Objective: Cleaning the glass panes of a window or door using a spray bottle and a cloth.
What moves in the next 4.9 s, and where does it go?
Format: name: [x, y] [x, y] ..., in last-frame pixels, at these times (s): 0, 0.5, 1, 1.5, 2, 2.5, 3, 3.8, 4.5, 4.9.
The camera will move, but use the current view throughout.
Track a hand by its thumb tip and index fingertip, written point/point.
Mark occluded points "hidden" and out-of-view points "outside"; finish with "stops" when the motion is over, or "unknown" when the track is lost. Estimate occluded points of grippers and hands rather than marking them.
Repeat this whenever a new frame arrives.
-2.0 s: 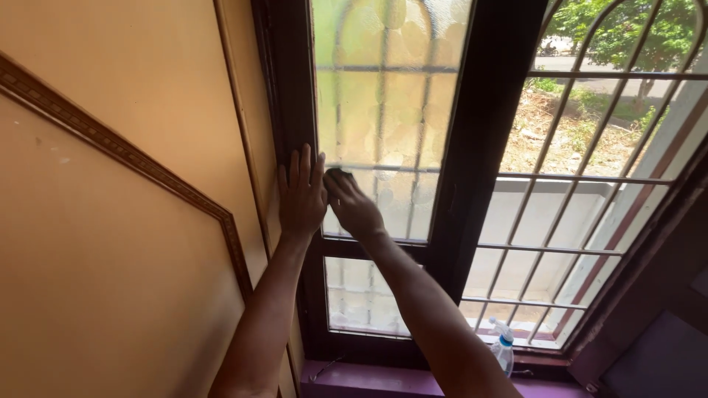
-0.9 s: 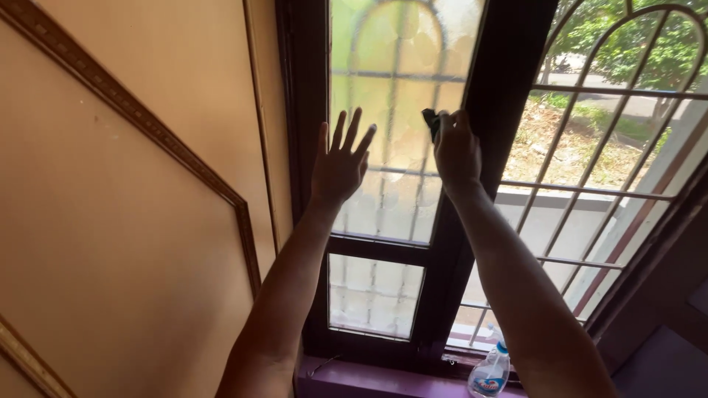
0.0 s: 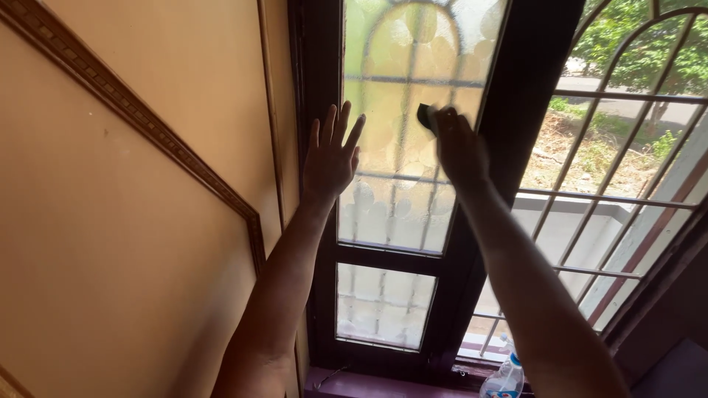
dark green cloth: [427, 116] [342, 228] [341, 168] [301, 184] [314, 274] [328, 339] [329, 355] [387, 366] [374, 340] [349, 337]
left hand: [357, 147]/[363, 113] [332, 204]/[340, 173] [307, 188]/[317, 156] [298, 194]/[282, 162] [305, 288]/[300, 258] [323, 361]/[317, 332] [322, 384]/[315, 361] [359, 395]/[351, 372] [359, 376]/[356, 356] [338, 355]/[341, 346]
right hand: [440, 128]/[434, 112] [345, 238]/[334, 217] [346, 167]/[345, 162] [301, 201]/[294, 186] [315, 288]/[309, 276] [332, 355]/[323, 341] [334, 362]/[324, 352] [398, 369]/[400, 367] [381, 342]/[380, 339] [359, 342]/[355, 337]

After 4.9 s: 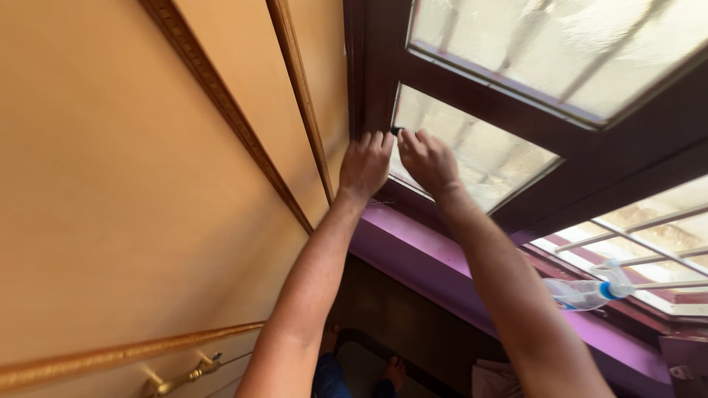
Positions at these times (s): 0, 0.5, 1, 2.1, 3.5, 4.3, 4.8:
dark green cloth: [397, 132] [395, 177] [462, 213] [403, 115] [504, 148] [449, 80] [537, 129]
left hand: [380, 148]/[385, 139] [377, 193]/[381, 182] [420, 228]/[435, 207] [382, 131]/[394, 103] [447, 138]/[469, 116] [414, 77]/[437, 40] [469, 144]/[500, 120]
right hand: [406, 140]/[404, 134] [392, 189]/[391, 178] [468, 220]/[464, 210] [405, 132]/[409, 105] [511, 151]/[510, 149] [474, 108]/[469, 73] [528, 165]/[527, 128]

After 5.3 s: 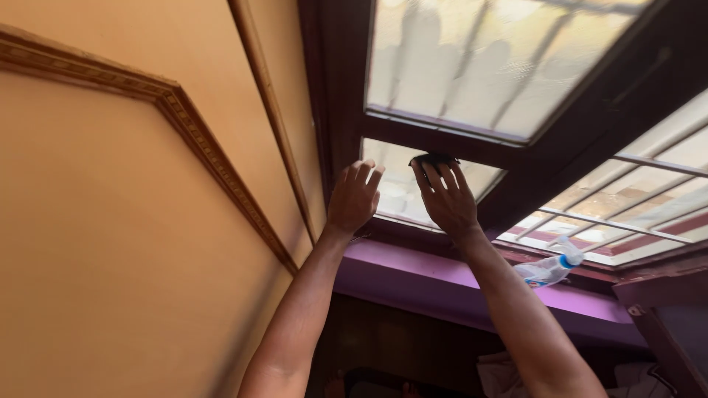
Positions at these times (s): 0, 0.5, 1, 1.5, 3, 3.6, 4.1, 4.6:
dark green cloth: [434, 163] [409, 188] [409, 167] [459, 206] [480, 192] [470, 213] [449, 231] [447, 182]
left hand: [373, 188]/[382, 166] [368, 200]/[374, 178] [391, 200]/[396, 176] [396, 226]/[417, 200] [445, 223]/[473, 200] [449, 240]/[464, 217] [439, 240]/[444, 221] [431, 165]/[430, 163]
right hand: [426, 183]/[415, 163] [409, 218]/[400, 195] [400, 199]/[396, 169] [449, 235]/[455, 209] [464, 223]/[481, 199] [455, 238]/[471, 217] [452, 227]/[457, 221] [468, 176]/[465, 174]

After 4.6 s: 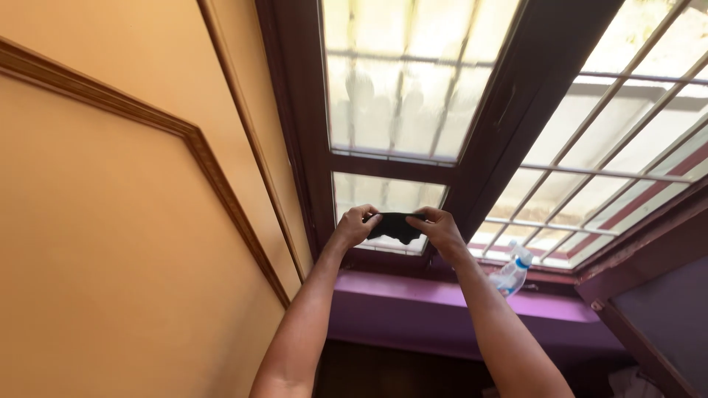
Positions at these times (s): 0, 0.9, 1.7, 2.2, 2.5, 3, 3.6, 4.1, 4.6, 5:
dark green cloth: [395, 227] [390, 162] [467, 42] [360, 143] outside [342, 105] outside outside outside outside
left hand: [380, 215]/[380, 213] [395, 115]/[388, 132] [352, 75]/[346, 54] [310, 102]/[310, 50] [302, 84]/[307, 32] [298, 78]/[294, 24] outside outside outside outside
right hand: [408, 220]/[408, 218] [415, 125]/[383, 149] [456, 41]/[475, 19] [366, 150]/[358, 138] outside [348, 120]/[336, 108] outside outside outside outside

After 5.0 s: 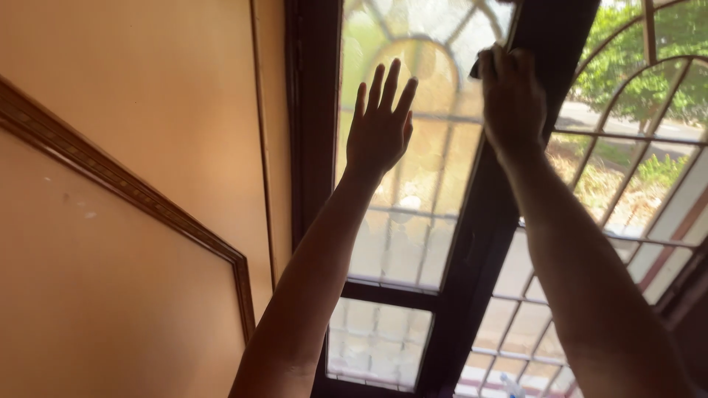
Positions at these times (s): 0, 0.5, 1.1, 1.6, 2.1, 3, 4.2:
dark green cloth: [481, 64] [428, 250] [365, 287] [319, 289] [382, 275] [396, 280] [502, 227]
left hand: [408, 115]/[412, 78] [396, 257]/[407, 228] [325, 298]/[324, 279] [306, 294]/[305, 278] [385, 265]/[369, 266] [377, 263]/[372, 252] [472, 232]/[467, 216]
right hand: [499, 80]/[489, 54] [435, 258]/[429, 243] [366, 296]/[362, 285] [329, 280]/[326, 274] [387, 268]/[381, 264] [414, 275]/[412, 271] [508, 239]/[495, 221]

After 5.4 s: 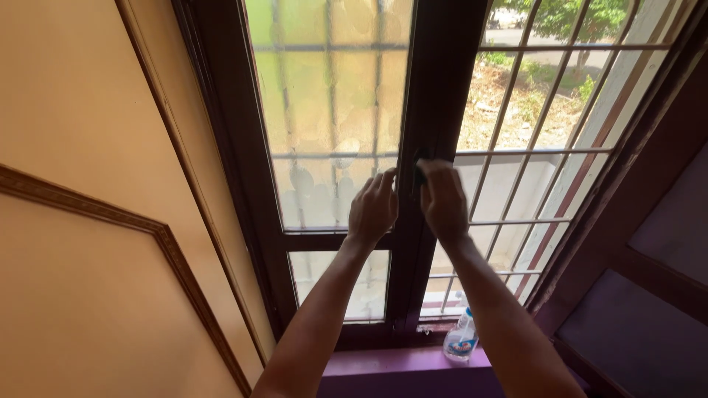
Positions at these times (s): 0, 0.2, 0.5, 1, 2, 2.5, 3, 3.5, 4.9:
dark green cloth: [421, 174] [421, 158] [420, 97] outside outside outside [239, 124] [305, 154] [388, 155]
left hand: [391, 189]/[394, 171] [404, 176]/[402, 159] [400, 159]/[404, 128] outside outside [167, 24]/outside [230, 144]/[218, 110] [267, 182]/[275, 149] [347, 165]/[370, 135]
right hand: [420, 183]/[417, 163] [417, 173]/[415, 153] [408, 167]/[410, 130] outside outside [198, 13]/outside [236, 160]/[225, 142] [310, 169]/[294, 153] [382, 175]/[374, 152]

